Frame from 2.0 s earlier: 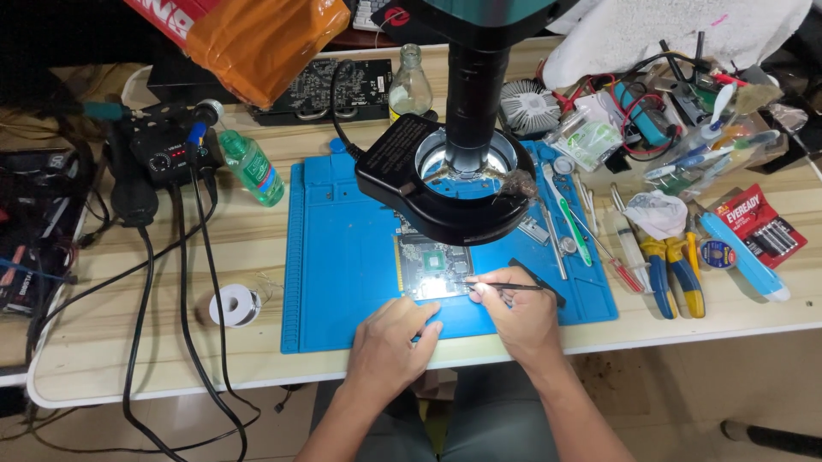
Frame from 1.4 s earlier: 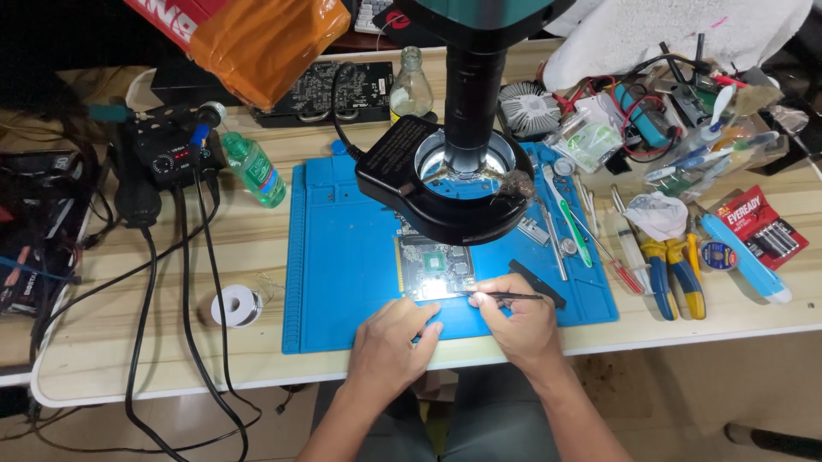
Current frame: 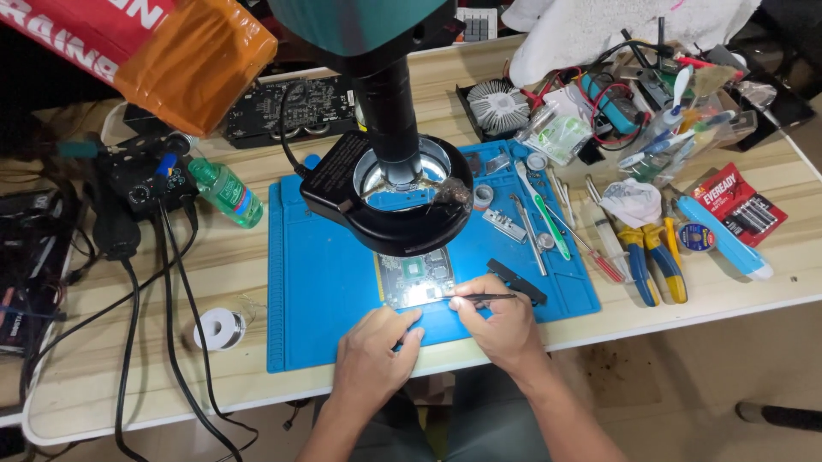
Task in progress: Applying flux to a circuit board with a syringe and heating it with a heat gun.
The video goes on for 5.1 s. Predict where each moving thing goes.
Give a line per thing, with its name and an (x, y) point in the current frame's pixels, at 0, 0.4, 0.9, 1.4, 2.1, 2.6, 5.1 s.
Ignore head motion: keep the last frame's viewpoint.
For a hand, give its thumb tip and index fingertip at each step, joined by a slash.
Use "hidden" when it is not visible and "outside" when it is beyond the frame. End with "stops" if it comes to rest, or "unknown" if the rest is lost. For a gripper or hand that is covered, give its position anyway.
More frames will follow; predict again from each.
black tweezers: (483, 296) (485, 300) (490, 300) (520, 285) (533, 272) hidden (561, 251)
black corded heat gun: (113, 216) (113, 216) (113, 216) (113, 216) (113, 216) (113, 216) (212, 427)
left hand: (416, 330)/(418, 314) (416, 331)/(419, 315) (415, 329)/(419, 318) (404, 327)/(410, 323) (339, 310)/(371, 313) (348, 277)/(361, 268) outside/(234, 448)
right hand: (458, 300)/(457, 295) (460, 302)/(458, 295) (470, 300)/(460, 307) (501, 289)/(493, 286) (505, 279)/(501, 250) (528, 276)/(544, 244) (500, 399)/(524, 363)

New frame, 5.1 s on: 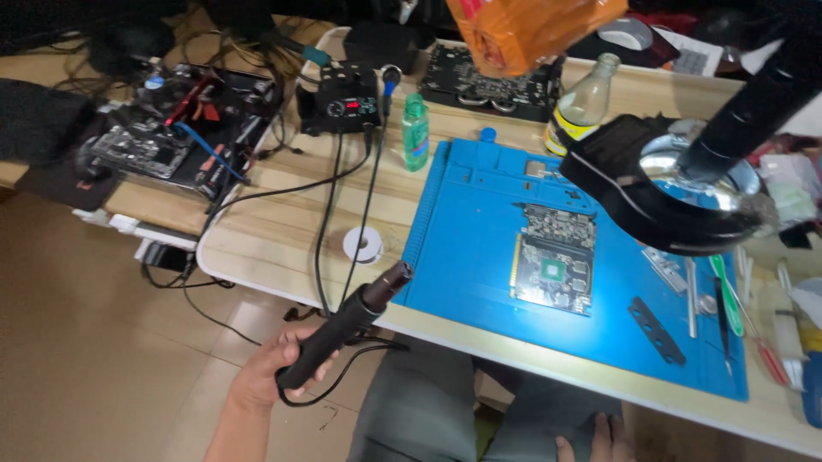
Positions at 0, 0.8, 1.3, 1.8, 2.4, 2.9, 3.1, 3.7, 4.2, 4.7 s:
black corded heat gun: (340, 329) (474, 364) (581, 390) (723, 429) (694, 338) (693, 326) (688, 330) (671, 325) (685, 317) (677, 313)
left hand: (294, 345)/(337, 354) (432, 375)/(441, 399) (540, 418)/(549, 416) outside (497, 400)/(510, 373) (359, 261)/(375, 254) (330, 226)/(336, 236) (326, 200)/(333, 215) (332, 178)/(332, 190) (329, 178)/(329, 192)
right hand: (562, 436)/(602, 414) (570, 451)/(590, 443) (555, 454)/(559, 430) (684, 424)/(750, 417) (657, 353)/(704, 311) (653, 337)/(670, 303) (651, 338)/(680, 306) (653, 323)/(652, 307) (653, 316)/(666, 301) (640, 326)/(674, 291)

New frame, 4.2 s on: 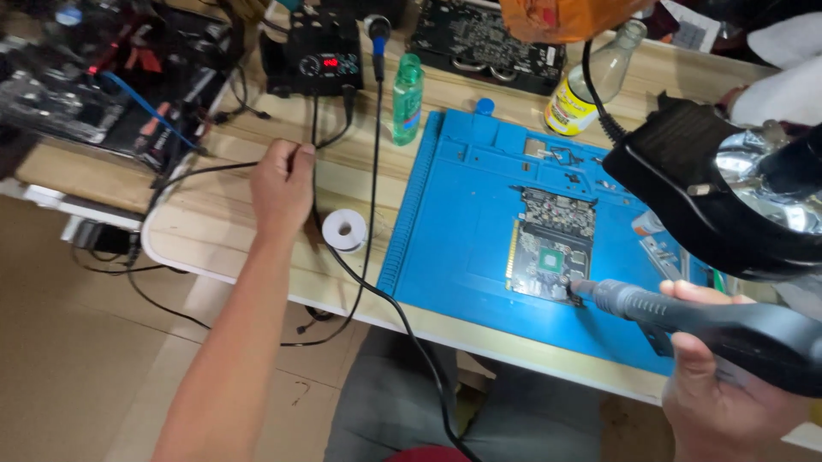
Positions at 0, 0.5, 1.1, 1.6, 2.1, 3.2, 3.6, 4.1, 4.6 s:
black corded heat gun: (713, 327) (708, 325) (695, 312) (702, 330) (715, 351) (704, 359) (726, 356) (719, 337) (699, 322)
left hand: (305, 148)/(306, 163) (302, 148)/(302, 164) (298, 148)/(298, 168) (304, 147)/(304, 161) (307, 78)/(295, 66) (312, 64)/(303, 58) (308, 78)/(298, 66) (278, 176)/(273, 161) (274, 181)/(277, 173)
right hand: (682, 327)/(687, 306) (668, 338)/(701, 298) (656, 326)/(697, 289) (670, 339)/(714, 305) (696, 348)/(683, 327) (707, 379)/(721, 340) (702, 364)/(684, 322) (677, 350)/(672, 313) (656, 337)/(675, 295)

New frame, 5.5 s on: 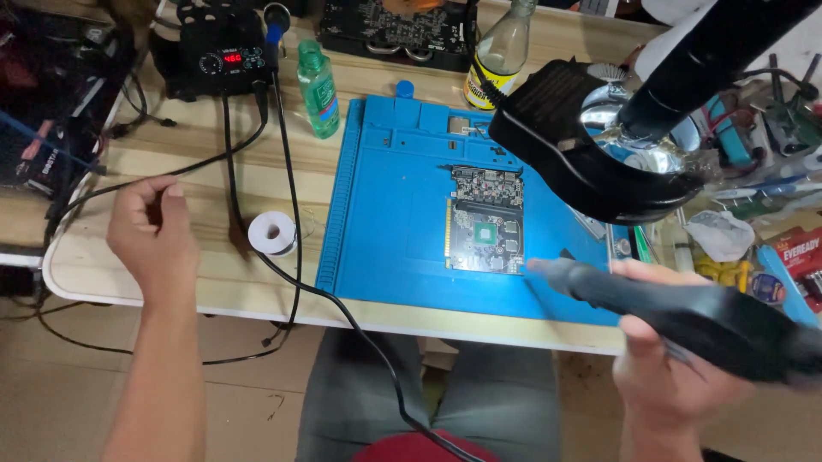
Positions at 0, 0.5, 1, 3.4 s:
black corded heat gun: (668, 311) (817, 424) (797, 448) (766, 421)
flat black notched strip: (568, 257) (568, 257) hidden (496, 243)
left hand: (169, 191)/(175, 183) (559, 291)/(554, 290) (606, 312)/(594, 288) (477, 242)/(481, 223)
right hand: (626, 317)/(634, 277) outside outside (810, 433)/(766, 436)

